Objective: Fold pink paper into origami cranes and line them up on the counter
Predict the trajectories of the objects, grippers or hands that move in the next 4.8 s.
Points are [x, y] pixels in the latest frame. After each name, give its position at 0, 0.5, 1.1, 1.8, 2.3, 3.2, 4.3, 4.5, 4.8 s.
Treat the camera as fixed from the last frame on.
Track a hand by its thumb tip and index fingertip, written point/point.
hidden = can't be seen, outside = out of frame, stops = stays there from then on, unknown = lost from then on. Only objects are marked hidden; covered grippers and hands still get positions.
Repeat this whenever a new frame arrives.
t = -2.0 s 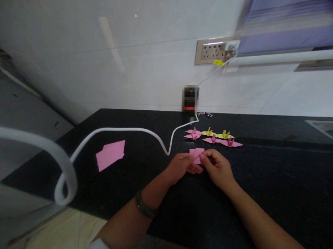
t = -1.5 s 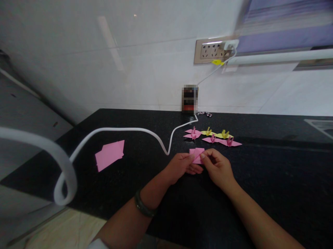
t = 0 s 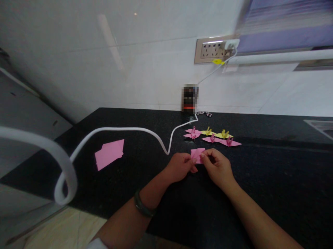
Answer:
folded pink paper: [198, 156] [196, 157] [195, 157] [197, 165] [195, 158] [193, 161] [195, 157] [195, 158] [196, 155]
left hand: [197, 159]/[197, 168] [196, 154]/[198, 162] [197, 157]/[197, 163] [196, 164]/[194, 170] [194, 156]/[193, 157] [193, 156]/[188, 160] [195, 158]/[193, 165] [195, 158]/[191, 167] [197, 160]/[194, 167]
right hand: [203, 156]/[202, 158] [202, 157]/[201, 159] [201, 157]/[200, 161] [198, 161]/[197, 164] [195, 162]/[196, 167] [194, 164]/[197, 170] [196, 161]/[197, 166] stops

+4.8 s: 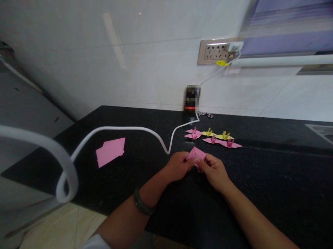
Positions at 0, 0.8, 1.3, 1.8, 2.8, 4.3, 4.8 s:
folded pink paper: [196, 156] [190, 153] [194, 158] [191, 159] [189, 161] [189, 164] [198, 155]
left hand: [198, 160]/[195, 167] [191, 151]/[195, 152] [194, 154]/[196, 156] [190, 151]/[195, 151] [189, 151]/[194, 153] [190, 150]/[193, 160] [190, 150]/[195, 153]
right hand: [198, 159]/[199, 166] [197, 165]/[195, 154] [200, 160]/[198, 159] [200, 162]/[194, 154] [197, 167]/[189, 157] [192, 164]/[191, 166] [201, 157]/[201, 164]

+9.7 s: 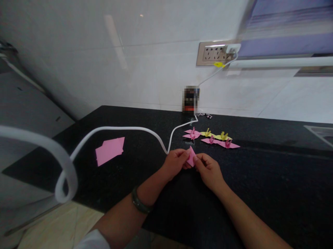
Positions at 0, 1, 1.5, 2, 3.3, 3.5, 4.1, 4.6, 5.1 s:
left hand: [191, 152]/[193, 159] [190, 155]/[191, 156] [189, 155]/[186, 156] [189, 153]/[186, 151] [191, 153]/[194, 158] [191, 153]/[194, 159] [189, 151]/[193, 154] [188, 153]/[191, 152] [191, 155]/[189, 156]

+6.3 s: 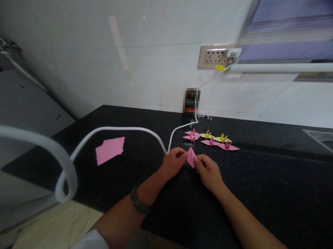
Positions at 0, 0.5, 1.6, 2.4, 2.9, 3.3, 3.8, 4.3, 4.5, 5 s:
left hand: [189, 153]/[188, 157] [189, 153]/[191, 159] [192, 158]/[192, 160] stops

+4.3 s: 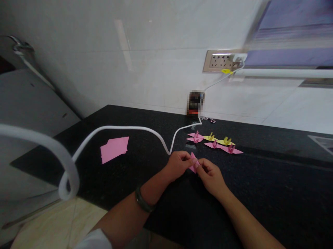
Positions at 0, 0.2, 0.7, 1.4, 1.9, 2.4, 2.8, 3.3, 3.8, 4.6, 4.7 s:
left hand: [196, 160]/[193, 164] [197, 160]/[195, 163] [196, 158]/[193, 164] [197, 158]/[195, 164] [197, 159]/[195, 164] [194, 156]/[191, 160] [195, 157]/[192, 163] [194, 156]/[190, 162] [199, 162]/[195, 167] [190, 152]/[189, 158] [193, 154]/[191, 159]
right hand: [196, 165]/[196, 170] [196, 165]/[196, 170] [196, 166]/[195, 171] [195, 167]/[195, 172] [196, 166]/[195, 172] [195, 167]/[195, 173] [196, 166]/[196, 173] [195, 166]/[191, 168] [193, 168]/[192, 171] [201, 162]/[199, 165] [204, 160]/[202, 163]

